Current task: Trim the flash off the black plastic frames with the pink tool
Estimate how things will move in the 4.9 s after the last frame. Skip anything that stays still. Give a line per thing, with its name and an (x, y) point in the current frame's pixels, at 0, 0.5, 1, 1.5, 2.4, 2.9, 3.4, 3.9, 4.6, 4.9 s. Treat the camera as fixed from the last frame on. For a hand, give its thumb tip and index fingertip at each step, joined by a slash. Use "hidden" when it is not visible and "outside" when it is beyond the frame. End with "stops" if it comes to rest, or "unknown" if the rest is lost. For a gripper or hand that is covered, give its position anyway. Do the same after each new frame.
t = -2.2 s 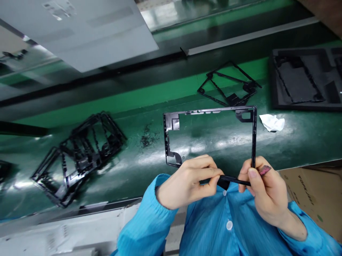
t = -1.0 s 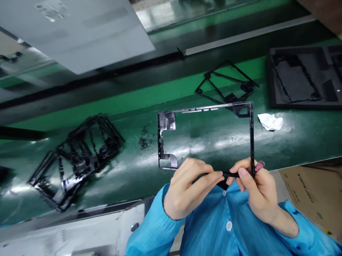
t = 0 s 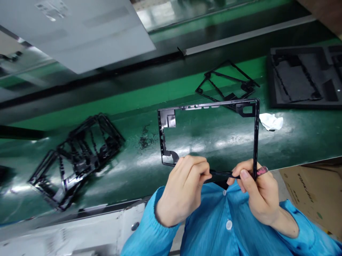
black plastic frame: (209, 139) (203, 141) (209, 139) (213, 138) (211, 142) (214, 144) (213, 146) stops
pink trimming tool: (260, 172) (258, 165) (264, 162) (262, 169) (262, 166) (268, 170) (265, 169) stops
left hand: (206, 170)/(209, 175) (207, 173)/(210, 181) (198, 170)/(205, 177) (217, 171)/(223, 167) (216, 175)/(220, 181) (218, 176)/(222, 186) (224, 181)/(221, 189) (225, 181)/(223, 190) (223, 184)/(226, 191) (225, 181)/(224, 191)
right hand: (239, 170)/(232, 176) (242, 165)/(233, 173) (248, 163)/(240, 171) (244, 168)/(236, 174) (245, 165)/(238, 172) (248, 168)/(240, 176) stops

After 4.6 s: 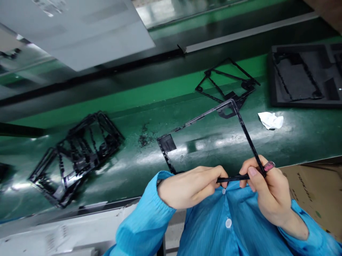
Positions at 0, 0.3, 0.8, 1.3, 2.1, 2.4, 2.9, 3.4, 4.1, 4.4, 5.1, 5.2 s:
black plastic frame: (209, 149) (212, 147) (215, 147) (218, 141) (221, 141) (226, 140) (219, 144) (224, 143) (220, 145) (221, 145) (215, 147) (215, 147)
pink trimming tool: (267, 167) (266, 166) (261, 157) (268, 170) (273, 174) (274, 181) (273, 179) (274, 181) (272, 177) (270, 176) (265, 178) (265, 178)
left hand: (222, 183)/(225, 190) (224, 179)/(224, 189) (220, 168)/(229, 169) (219, 179)/(221, 180) (220, 181)/(221, 181) (218, 183)/(223, 185) (208, 176)/(215, 187) (222, 181)/(225, 176) (221, 181)/(231, 177) (223, 182)/(237, 177) (221, 181)/(230, 182) (220, 182)/(229, 183)
right hand: (249, 167)/(240, 175) (247, 166)/(239, 175) (239, 162)/(233, 169) (249, 171)/(242, 175) (254, 174)/(247, 177) (251, 180)/(244, 181) (255, 180)/(246, 184) (250, 181)/(244, 181) (252, 177)/(243, 180) (251, 175)/(241, 178) (243, 179)/(236, 180) (244, 179)/(238, 180)

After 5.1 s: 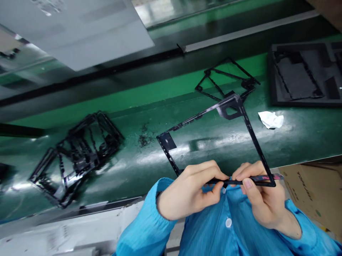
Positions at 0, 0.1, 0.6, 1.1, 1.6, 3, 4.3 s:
black plastic frame: (214, 147) (215, 147) (215, 144) (216, 143) (221, 145) (229, 144) (227, 142)
pink trimming tool: (265, 178) (265, 178) (258, 172) (261, 175) (261, 179) (262, 178) (262, 183)
left hand: (221, 181)/(230, 182) (220, 182)/(229, 183) (219, 177)/(228, 179) (220, 180)/(230, 179) (221, 181)/(228, 185) (224, 181)/(227, 178) (216, 174)/(221, 181)
right hand: (243, 179)/(235, 180) (243, 179)/(237, 180) (233, 173)/(229, 176) (235, 177)/(231, 180) (234, 179)/(230, 184) (240, 179)/(234, 183) (239, 184)/(233, 186)

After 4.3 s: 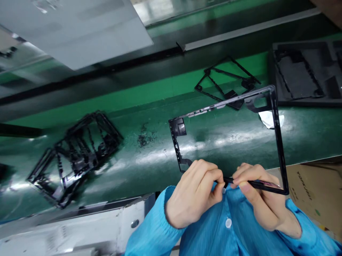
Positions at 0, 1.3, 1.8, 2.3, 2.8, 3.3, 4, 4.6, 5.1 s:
black plastic frame: (228, 142) (227, 141) (229, 139) (233, 138) (233, 138) (228, 138) (229, 140) (236, 134) (244, 138)
pink trimming tool: (264, 184) (270, 169) (270, 171) (275, 168) (275, 172) (274, 169) (243, 156) (253, 156) (258, 165)
left hand: (216, 175)/(222, 182) (195, 173)/(202, 181) (206, 182)/(213, 175) (207, 173)/(211, 173) (218, 179)/(223, 177) (201, 182)/(208, 185) (219, 160)/(221, 166) (211, 161)/(214, 163) (220, 168)/(226, 167)
right hand: (240, 185)/(234, 187) (250, 172)/(243, 176) (248, 172)/(242, 176) (256, 171)/(248, 173) (252, 175)/(246, 178) (254, 173)/(247, 176) (229, 155)/(225, 163) (240, 158)/(233, 164) (241, 164)/(235, 171)

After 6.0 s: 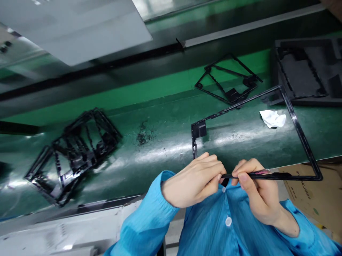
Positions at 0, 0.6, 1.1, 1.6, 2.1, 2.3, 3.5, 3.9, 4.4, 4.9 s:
black plastic frame: (248, 141) (255, 144) (256, 144) (255, 145) (258, 146) (254, 147) (252, 148) (254, 149) (253, 147) (247, 142)
pink trimming tool: (260, 173) (262, 181) (261, 182) (261, 181) (261, 184) (261, 184) (260, 185) (261, 185) (264, 180) (268, 175)
left hand: (218, 175)/(219, 186) (222, 178)/(220, 188) (224, 180)/(221, 189) (225, 178)/(221, 188) (224, 180)/(220, 190) (223, 183)/(218, 192) (220, 184)/(218, 194) (226, 186)/(221, 194) (220, 185)/(222, 193) (224, 187)/(227, 176)
right hand: (241, 173)/(235, 181) (238, 180)/(235, 186) (240, 181)/(236, 187) (240, 180)/(236, 185) (238, 183)/(235, 186) (235, 186)/(233, 189) (237, 184)/(235, 191) (238, 186)/(236, 190) (239, 185)/(236, 190) (246, 180)/(241, 185)

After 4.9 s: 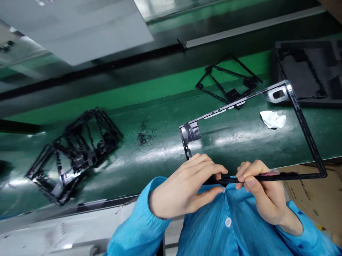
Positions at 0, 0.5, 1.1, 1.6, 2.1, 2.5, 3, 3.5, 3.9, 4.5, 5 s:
black plastic frame: (247, 142) (267, 144) (260, 138) (267, 140) (267, 140) (267, 141) (256, 140) (250, 140) (253, 140) (250, 138) (247, 137)
pink trimming tool: (268, 174) (275, 190) (277, 179) (274, 187) (278, 186) (275, 188) (275, 180) (273, 177) (273, 175) (277, 173) (274, 166)
left hand: (224, 187)/(228, 176) (227, 185)/(225, 187) (215, 181)/(217, 186) (223, 182)/(225, 181) (221, 184)/(222, 184) (219, 177)/(226, 183) (212, 180)/(217, 192) (210, 180)/(219, 196) (219, 189)/(219, 179) (213, 185)/(217, 187) (197, 196)/(201, 194)
right hand: (246, 179)/(241, 184) (249, 188)/(241, 190) (255, 182)/(246, 186) (247, 187)/(241, 189) (253, 188)/(245, 190) (246, 188)/(241, 191) (251, 184)/(243, 186) (250, 182)/(243, 186) (253, 178)/(245, 182) (257, 178)/(246, 184) (259, 170)/(249, 177)

